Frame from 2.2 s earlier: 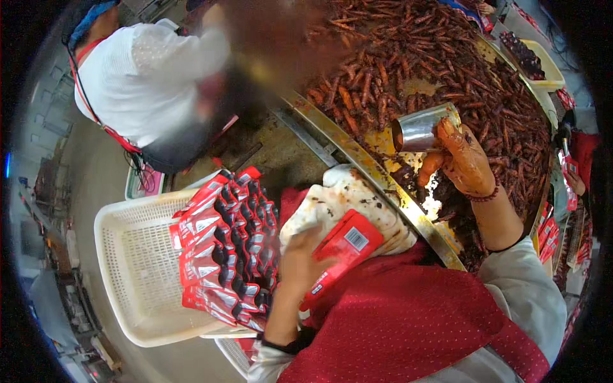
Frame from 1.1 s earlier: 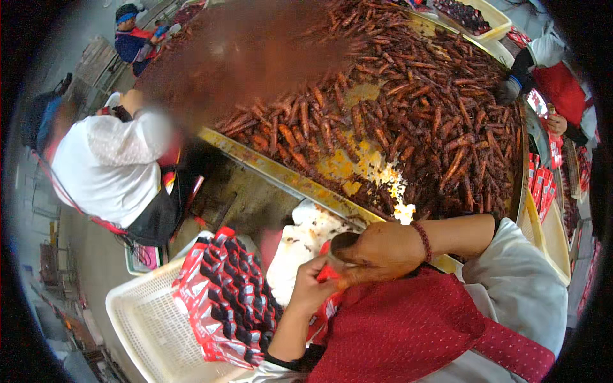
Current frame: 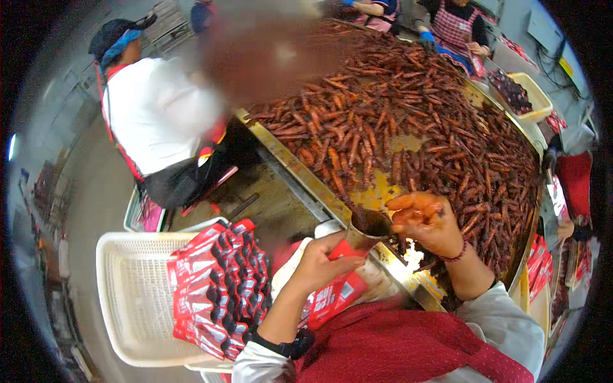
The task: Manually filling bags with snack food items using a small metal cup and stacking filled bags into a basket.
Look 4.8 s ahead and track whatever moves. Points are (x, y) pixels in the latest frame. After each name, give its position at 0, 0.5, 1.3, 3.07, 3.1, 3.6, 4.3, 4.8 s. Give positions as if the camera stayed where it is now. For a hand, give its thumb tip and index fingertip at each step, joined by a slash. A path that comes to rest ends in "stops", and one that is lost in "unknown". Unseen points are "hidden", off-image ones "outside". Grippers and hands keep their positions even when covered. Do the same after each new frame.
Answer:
small metal cup: (367, 230) (340, 246) (403, 204) (349, 232) (352, 230) (342, 265) (384, 201) (380, 225)
red snack bag: (330, 268) (221, 302) hidden hidden hidden hidden hidden hidden
red snack bag: (337, 296) (337, 296) (327, 297) (313, 281) (315, 279) (280, 275) hidden hidden
red snack bag: hidden hidden hidden (339, 293) (339, 293) (339, 293) (320, 296) (319, 296)
left hand: (361, 261)/(362, 240) (249, 299)/(259, 279) (323, 284)/(317, 275) (343, 261)/(343, 251) (347, 259)/(347, 248) (322, 279)/(323, 250) (317, 287)/(311, 283) (318, 285)/(312, 289)
right hand: (398, 223)/(389, 208) (338, 264)/(332, 258) (408, 202)/(398, 209) (371, 195)/(357, 190) (370, 201)/(354, 190) (336, 297)/(348, 277) (410, 183)/(387, 196) (397, 202)/(379, 206)

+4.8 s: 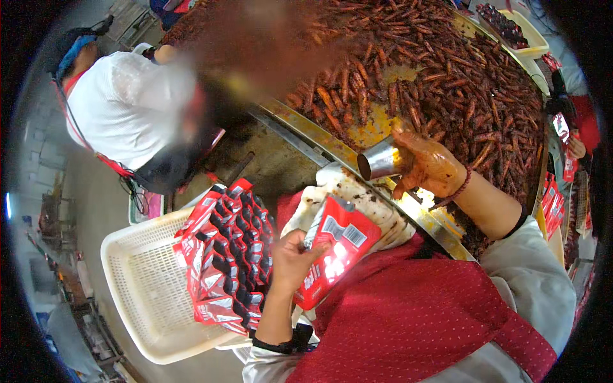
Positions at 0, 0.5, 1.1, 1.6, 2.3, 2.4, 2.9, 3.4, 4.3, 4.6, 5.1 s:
small metal cup: (385, 159) (352, 193) (332, 165) (342, 209) (379, 137) (383, 138) (379, 163) (371, 190) (337, 178) (368, 188) (357, 168)
red snack bag: (330, 251) (334, 252) (312, 216) (321, 233) hidden hidden hidden hidden hidden hidden hidden
red snack bag: hidden hidden (341, 252) (341, 252) (341, 252) (333, 253) (336, 257) (339, 249) (317, 223) (339, 213) (192, 231)
left hand: (326, 240)/(320, 245) (352, 235)/(351, 219) (334, 200)/(334, 189) (330, 242)/(316, 212) (308, 252)/(292, 244) (329, 238)/(316, 231) (335, 255)/(332, 255) (350, 239)/(344, 224) (342, 206)/(339, 186) (358, 214)/(347, 180) (194, 240)/(186, 230)
right hand: (402, 129)/(380, 138) (373, 205)/(366, 204) (369, 100)/(368, 105) (344, 237)/(340, 223) (387, 137)/(378, 137) (390, 136)/(381, 137) (384, 147)/(374, 165) (366, 222)/(375, 211) (356, 147)/(344, 134) (372, 215)/(360, 193) (360, 174)/(349, 174)

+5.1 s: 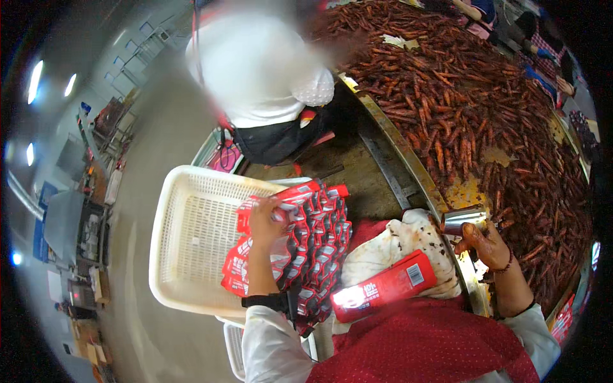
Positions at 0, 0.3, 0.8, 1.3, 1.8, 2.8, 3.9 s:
small metal cup: (465, 221) (482, 219) (500, 218) (471, 241) (434, 248) (462, 225) (505, 211)
red snack bag: (383, 286) (383, 286) (395, 276) (406, 277) (405, 278) (421, 259) hidden
red snack bag: hidden hidden hidden hidden (426, 282) (426, 282) (393, 283)
left hand: (284, 212)/(282, 199) (294, 248)/(278, 210) (408, 264)/(400, 260) (412, 269)/(406, 265) (428, 268)/(432, 252) (445, 250)/(446, 234) (403, 261)/(396, 263)
right hand: (468, 226)/(455, 223) (485, 219)/(473, 218) (506, 218)/(493, 219) (486, 228)/(466, 238) (472, 197)/(465, 208) (480, 244)/(469, 232) (508, 214)/(497, 214)

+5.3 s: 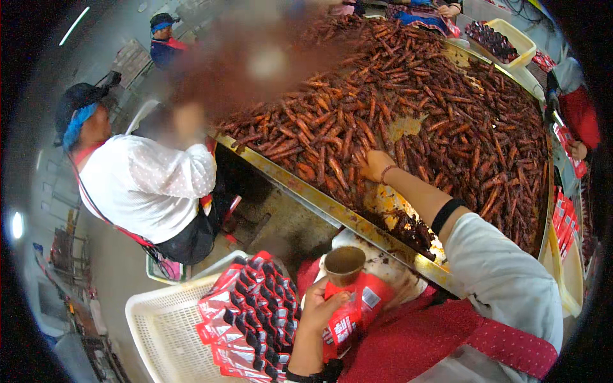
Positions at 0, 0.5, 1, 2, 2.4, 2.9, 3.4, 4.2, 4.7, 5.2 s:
small metal cup: (344, 266) (367, 253) (352, 284) (404, 225) (424, 220) (401, 254) (391, 294) (372, 258) (375, 295) (392, 238)
red snack bag: (335, 311) (347, 290) (281, 324) (222, 309) hidden hidden hidden hidden hidden hidden
red snack bag: (366, 304) (366, 304) (366, 304) (366, 304) (354, 310) (356, 314) (354, 316) (353, 296) (352, 305) (231, 322)
left hand: (349, 292)/(346, 275) (369, 288)/(365, 277) (298, 333)/(283, 307) (220, 303)/(208, 290) (355, 302)/(345, 293) (357, 313)/(353, 313) (388, 316)/(389, 303) (379, 282)/(375, 271) (360, 323)/(357, 298) (268, 322)/(256, 316)
right hand: (364, 171)/(371, 165) (388, 254)/(374, 237) (360, 307)/(350, 296) (409, 228)/(405, 237) (432, 223)/(425, 231) (411, 237)/(395, 251) (390, 318)/(394, 302) (413, 187)/(412, 186) (378, 326)/(401, 298) (394, 245)/(394, 249)

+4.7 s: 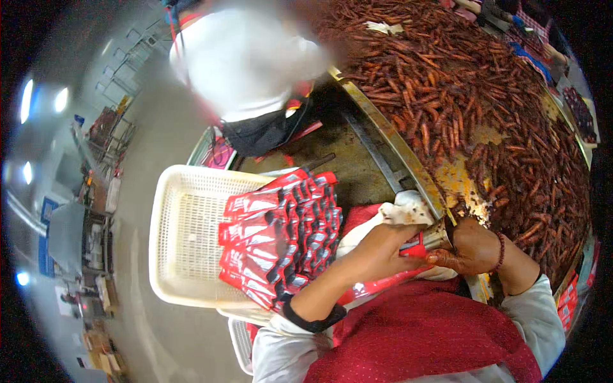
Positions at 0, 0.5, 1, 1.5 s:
small metal cup: (437, 237) (471, 188) (503, 186) (461, 221)
red snack bag: (397, 251) (277, 220) hidden hidden
red snack bag: (383, 282) (383, 282) (385, 266) (380, 267)
left hand: (412, 260)/(419, 234) (312, 234)/(304, 223) (395, 253)/(391, 246) (395, 256)/(387, 249)
right hand: (431, 264)/(453, 253) (475, 191)/(467, 202) (512, 183)/(492, 192) (479, 202)/(454, 216)

